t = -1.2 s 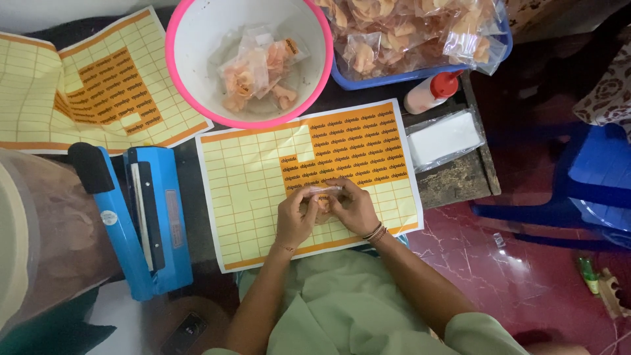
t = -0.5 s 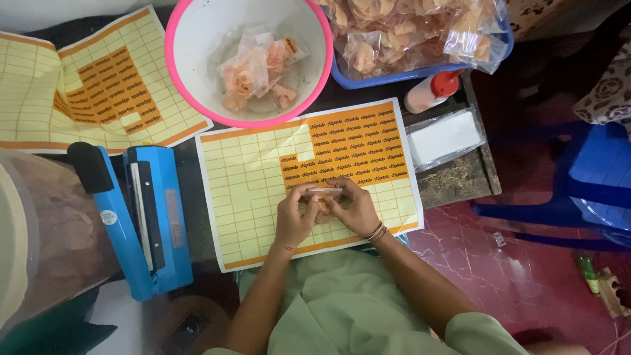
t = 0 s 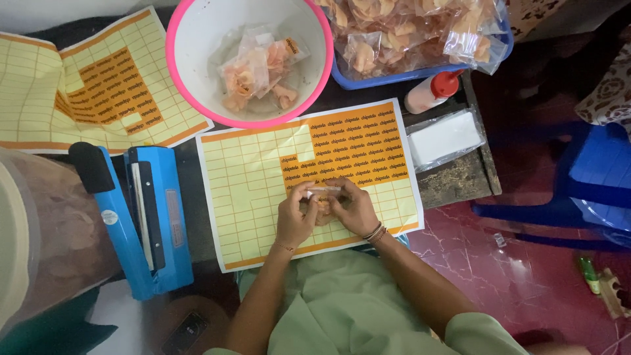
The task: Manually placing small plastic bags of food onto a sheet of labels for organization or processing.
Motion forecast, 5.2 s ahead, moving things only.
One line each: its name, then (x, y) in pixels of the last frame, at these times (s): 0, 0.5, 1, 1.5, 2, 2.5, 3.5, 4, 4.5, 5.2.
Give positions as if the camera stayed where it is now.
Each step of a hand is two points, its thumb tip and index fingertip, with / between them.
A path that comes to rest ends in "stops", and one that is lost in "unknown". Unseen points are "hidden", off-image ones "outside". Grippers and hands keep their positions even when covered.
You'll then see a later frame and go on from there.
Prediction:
small clear bag of chips: (323, 205) (322, 204) (323, 202) (322, 203) (323, 199) (323, 200) (320, 203) (296, 174) (240, 80) (247, 77)
left hand: (314, 198)/(313, 184) (312, 196)/(311, 181) (314, 197)/(311, 181) (315, 199)/(312, 181) (313, 199)/(308, 179) (318, 194)/(318, 201) (323, 191)/(322, 197) (287, 166)/(291, 169) (249, 86)/(207, 58) (242, 86)/(226, 73)
right hand: (330, 199)/(325, 183) (333, 197)/(327, 183) (327, 200)/(325, 182) (330, 198)/(326, 180) (333, 195)/(330, 176) (332, 197)/(328, 179) (330, 198)/(325, 180) (340, 191)/(335, 177) stops

